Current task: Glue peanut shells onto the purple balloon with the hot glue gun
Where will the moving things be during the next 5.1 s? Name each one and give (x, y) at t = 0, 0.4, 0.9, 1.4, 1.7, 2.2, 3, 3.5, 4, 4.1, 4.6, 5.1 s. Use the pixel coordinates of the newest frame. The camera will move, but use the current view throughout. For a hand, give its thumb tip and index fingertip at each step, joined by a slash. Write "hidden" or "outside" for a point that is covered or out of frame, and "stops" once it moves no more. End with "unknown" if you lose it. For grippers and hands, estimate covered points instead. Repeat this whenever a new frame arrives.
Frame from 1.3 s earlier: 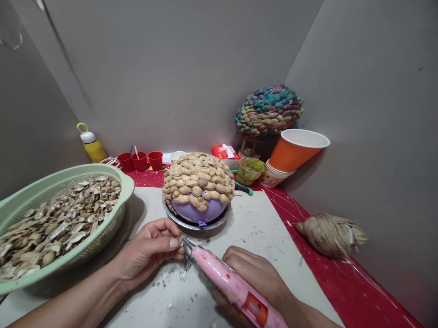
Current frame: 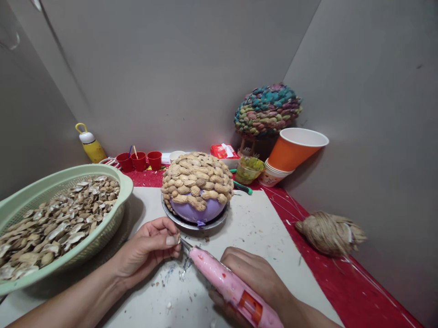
pink hot glue gun: (231, 287) (230, 287) (229, 289) (229, 291) (228, 291) (229, 289) (232, 286) (232, 284) (232, 283) (233, 284) (229, 289) (319, 259)
peanut shell piece: (178, 239) (178, 237) (177, 236) (178, 238) (178, 238) (178, 237) (178, 239) (179, 240) (181, 244) (181, 244) (178, 240) (165, 233)
left hand: (178, 240)/(174, 236) (178, 239)/(174, 235) (178, 239)/(174, 234) (179, 240)/(175, 237) (179, 241)/(175, 236) (178, 238)/(174, 235) (178, 241)/(175, 236) (179, 242)/(176, 238) (181, 246)/(178, 240) (182, 245)/(178, 239) (179, 242)/(175, 237) (165, 237)/(159, 230)
right hand: (214, 284)/(227, 295) (215, 285)/(229, 299) (213, 289)/(229, 300) (212, 289)/(228, 300) (211, 289)/(229, 300) (212, 286)/(228, 298) (215, 287)/(231, 297) (215, 282)/(231, 295) (218, 281)/(235, 298) (217, 282)/(232, 297) (216, 285)/(229, 298) (259, 242)/(244, 230)

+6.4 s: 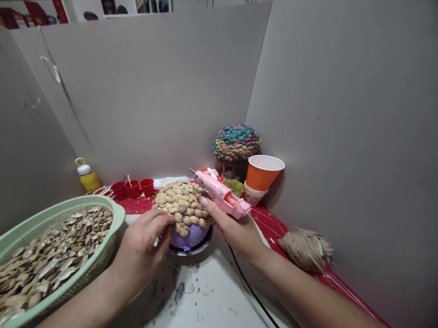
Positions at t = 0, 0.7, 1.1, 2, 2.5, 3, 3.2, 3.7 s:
left hand: (168, 228)/(179, 224) (168, 229)/(176, 223) (158, 224)/(164, 217) (166, 219)/(160, 195) (167, 223)/(161, 196) (168, 222)/(162, 195) stops
right hand: (201, 201)/(202, 203) (203, 202)/(208, 210) (203, 202)/(209, 211) (202, 200)/(200, 202) (201, 203)/(199, 200) stops

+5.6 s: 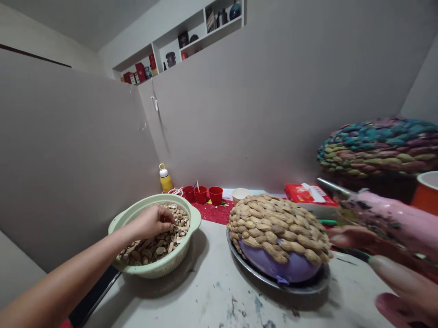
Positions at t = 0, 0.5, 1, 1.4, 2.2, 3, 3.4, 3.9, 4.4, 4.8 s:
pink hot glue gun: hidden hidden (370, 288) (380, 279) outside (406, 226) (390, 226) (400, 242) (399, 238) (378, 235)
peanut shell piece: hidden (176, 221) (245, 270) (306, 280) (287, 241) (290, 239) (294, 240) (330, 262) (330, 265) (320, 259)
left hand: (171, 227)/(176, 227) (176, 225)/(177, 224) (255, 264)/(241, 259) (309, 279)/(295, 269) (285, 240)/(295, 242) (284, 243)/(295, 234) (281, 245)/(305, 246) (315, 258)/(287, 241) (313, 269)/(297, 248) (326, 268)/(303, 251)

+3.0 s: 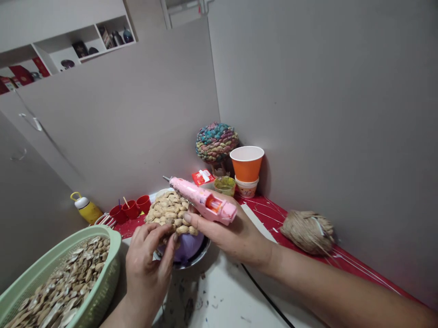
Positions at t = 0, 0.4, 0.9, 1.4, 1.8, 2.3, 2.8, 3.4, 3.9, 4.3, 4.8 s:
pink hot glue gun: (202, 200) (199, 203) (193, 216) (192, 213) (191, 214) (190, 214) (189, 218) (189, 216) (189, 222) (192, 220) (193, 232)
peanut shell piece: (172, 233) (174, 234) (173, 248) (175, 249) (171, 247) (172, 248) (172, 247) (173, 245) (173, 244) (174, 243) (168, 238)
left hand: (171, 238)/(172, 229) (170, 241)/(175, 236) (168, 248)/(158, 242) (174, 255)/(168, 242) (174, 253)/(170, 243) (174, 254)/(171, 247) (177, 252)/(174, 246) (176, 250)/(175, 243) (179, 251)/(175, 242) (178, 251)/(175, 241) (173, 248)/(169, 240)
right hand: (187, 215)/(195, 219) (187, 220)/(194, 220) (173, 245)/(177, 243) (167, 251)/(185, 248) (169, 247)/(181, 251) (167, 255)/(180, 251) (170, 252)/(181, 252) (171, 252)/(182, 248) (178, 245)/(183, 242) (177, 244)/(181, 245) (182, 235)/(190, 244)

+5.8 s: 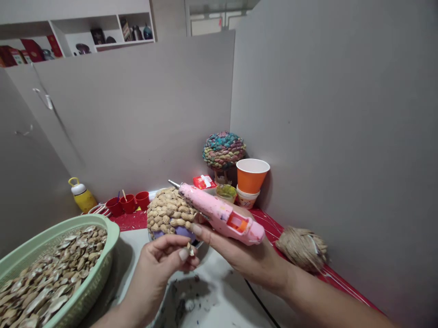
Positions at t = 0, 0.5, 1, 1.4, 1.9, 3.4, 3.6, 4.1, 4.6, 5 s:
pink hot glue gun: (219, 213) (218, 210) (235, 239) (234, 267) (228, 308) (223, 312) (222, 312) (222, 310) (223, 308) (222, 306)
peanut shell piece: (191, 249) (187, 249) (185, 247) (178, 270) (178, 276) (177, 269) stops
left hand: (191, 250)/(190, 245) (186, 249)/(186, 243) (185, 248)/(184, 242) (179, 270)/(179, 265) (177, 276)/(179, 271) (177, 269)/(178, 264) (177, 269)/(177, 264) (177, 269)/(177, 265) (176, 270)/(177, 265) (177, 270)/(173, 267)
right hand: (195, 225)/(194, 220) (190, 229)/(196, 239) (210, 253)/(221, 265) (212, 278)/(219, 278) (206, 320)/(223, 318) (211, 315)/(227, 316) (212, 315)/(227, 316) (212, 314)/(228, 315) (209, 309)/(227, 314) (211, 307)/(226, 313)

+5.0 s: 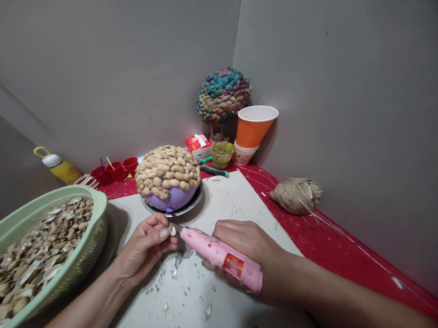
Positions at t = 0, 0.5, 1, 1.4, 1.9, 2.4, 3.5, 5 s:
right hand: (208, 260)/(223, 260) (208, 260)/(224, 261) (207, 260)/(223, 262) (206, 260)/(225, 262) (211, 262)/(227, 263) (212, 264)/(226, 264) (213, 265)/(229, 267) (207, 259)/(225, 261)

